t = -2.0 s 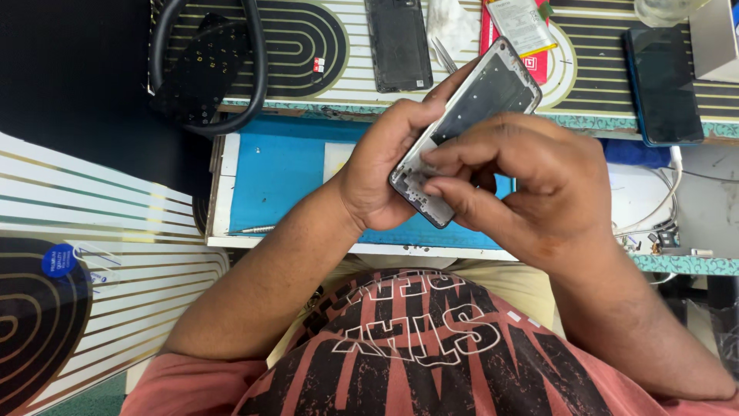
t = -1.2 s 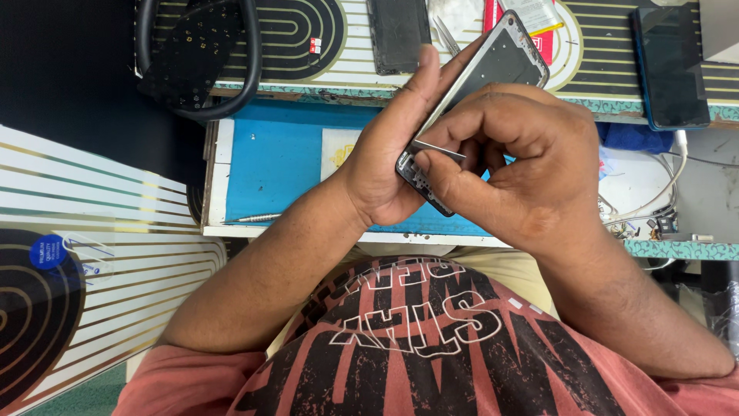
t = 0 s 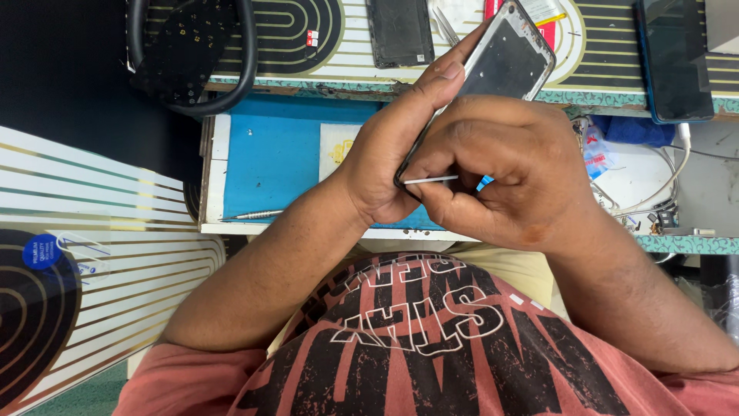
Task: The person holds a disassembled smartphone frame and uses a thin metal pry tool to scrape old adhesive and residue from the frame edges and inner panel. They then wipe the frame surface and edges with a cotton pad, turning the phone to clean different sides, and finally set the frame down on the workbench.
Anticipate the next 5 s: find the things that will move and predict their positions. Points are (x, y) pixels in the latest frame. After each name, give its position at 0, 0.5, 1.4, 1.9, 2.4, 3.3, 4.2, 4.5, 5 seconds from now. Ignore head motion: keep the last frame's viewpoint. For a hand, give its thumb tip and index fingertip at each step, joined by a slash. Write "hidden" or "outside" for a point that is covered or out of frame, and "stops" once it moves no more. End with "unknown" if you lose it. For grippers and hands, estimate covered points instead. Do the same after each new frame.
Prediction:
disassembled smartphone frame: (487, 81) (489, 77) (490, 77) (487, 74) (490, 70) (496, 66) (501, 55) (503, 50) (504, 46)
thin metal scraper blade: (431, 179) (429, 161) (434, 169) (432, 160) (434, 166) (436, 161) (430, 140) stops
left hand: (449, 71)/(491, 34) (452, 73)/(494, 34) (448, 72)/(492, 40) (446, 70)/(487, 38) (450, 65)/(491, 31) (453, 68)/(495, 33) (446, 55)/(491, 47) (446, 56)/(493, 40) (449, 43)/(503, 40)
right hand: (417, 181)/(423, 171) (416, 172)/(425, 162) (423, 179)/(437, 168) (418, 173)/(430, 161) (425, 174)/(435, 166) (420, 172)/(427, 159) (414, 152)/(429, 138) (417, 155)/(431, 141) (423, 158)/(430, 146)

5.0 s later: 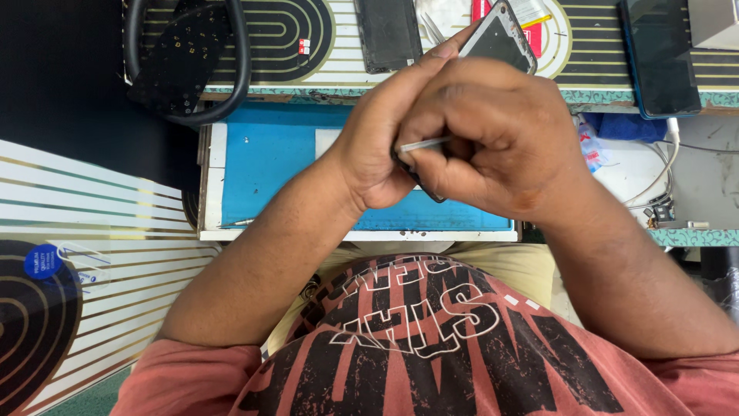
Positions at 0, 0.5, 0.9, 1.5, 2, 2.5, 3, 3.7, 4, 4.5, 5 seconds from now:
disassembled smartphone frame: (490, 49) (489, 55) (490, 58) (488, 66) (489, 75) (460, 114) (454, 116) (444, 113) (442, 114) (441, 113) (446, 117)
thin metal scraper blade: (424, 144) (428, 151) (432, 152) (435, 162) (442, 170) (455, 204) (478, 138) (453, 182) (455, 177) (456, 179) (469, 199)
left hand: (436, 47)/(488, 42) (438, 56)/(481, 48) (445, 58)/(483, 71) (438, 66)/(477, 54) (444, 68)/(482, 67) (440, 74)/(481, 55) (439, 56)/(496, 46) (453, 53)/(489, 64) (455, 54)/(492, 86) (449, 52)/(485, 91) (454, 65)/(481, 63)
right hand: (415, 160)/(420, 147) (419, 165)/(419, 151) (425, 168)/(425, 153) (429, 174)/(427, 162) (436, 185)/(435, 173) (455, 213)/(448, 204) (472, 150)/(476, 129) (442, 194)/(455, 180) (442, 190)/(453, 176) (440, 194)/(452, 177) (453, 207)/(455, 200)

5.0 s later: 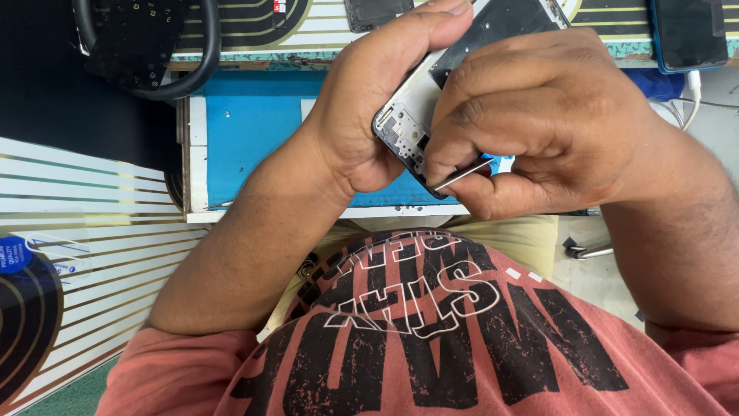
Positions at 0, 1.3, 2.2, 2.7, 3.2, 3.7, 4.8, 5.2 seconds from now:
thin metal scraper blade: (463, 174) (467, 175) (461, 160) (456, 158) (454, 158) (461, 171) (454, 162) (494, 153)
left hand: (446, 18)/(478, 15) (452, 24)/(488, 21) (449, 23)/(478, 28) (449, 25)/(477, 29) (444, 24)/(480, 31) (443, 21)/(473, 41) (449, 34)/(474, 33) (432, 19)/(471, 18)
right hand: (446, 183)/(447, 176) (459, 191)/(457, 182) (451, 177)/(457, 159) (445, 170)/(456, 156) (443, 173)/(455, 159) (447, 182)/(451, 170) (441, 178)/(446, 167) (489, 162)/(487, 142)

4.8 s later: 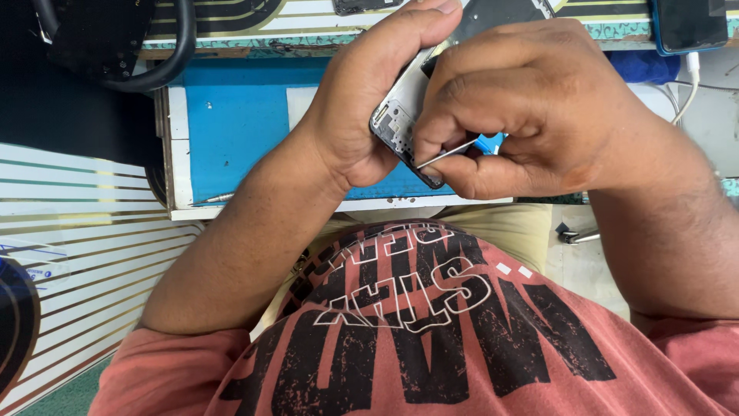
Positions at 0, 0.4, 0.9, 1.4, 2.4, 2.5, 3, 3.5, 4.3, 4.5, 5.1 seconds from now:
disassembled smartphone frame: (430, 72) (443, 70) (393, 40) (414, 7) (420, 23) (422, 22) (413, 32) (410, 34) (429, 48) (455, 76) (383, 58)
thin metal scraper blade: (447, 154) (488, 143) (456, 109) (446, 108) (448, 110) (440, 115) (441, 112) (441, 122) (435, 136) (448, 136) (432, 143)
left hand: (440, 16)/(467, 15) (421, 0)/outside (337, 1)/outside (396, 38)/outside (413, 64)/outside (415, 66)/outside (408, 90)/outside (397, 106)/outside (414, 148)/outside (424, 176)/(446, 13) (367, 200)/outside
right hand: (434, 171)/(439, 160) (483, 154)/(481, 133) (470, 122)/(472, 100) (442, 117)/(452, 111) (434, 112)/(458, 114) (431, 114)/(450, 116) (429, 124)/(445, 128) (427, 130)/(444, 131) (418, 137)/(444, 139) (417, 131)/(444, 135) (424, 146)/(438, 144)

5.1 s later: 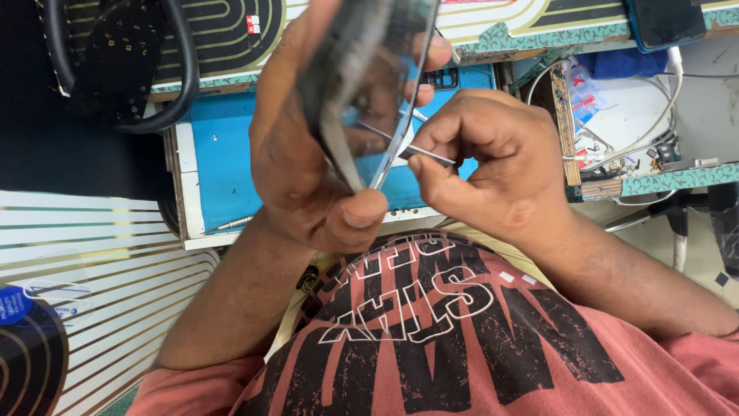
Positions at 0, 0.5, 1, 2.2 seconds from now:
disassembled smartphone frame: (372, 87) (286, 59) (354, 77) (306, 133)
thin metal scraper blade: (427, 156) (437, 175) hidden (441, 188)
left hand: (369, 216)/(344, 34) (185, 53)/(287, 0) (256, 43)/(374, 5) (255, 119)/(311, 78)
right hand: (421, 159)/(434, 156) (442, 181)/(440, 167) (437, 206)/(451, 198) (615, 12)/outside

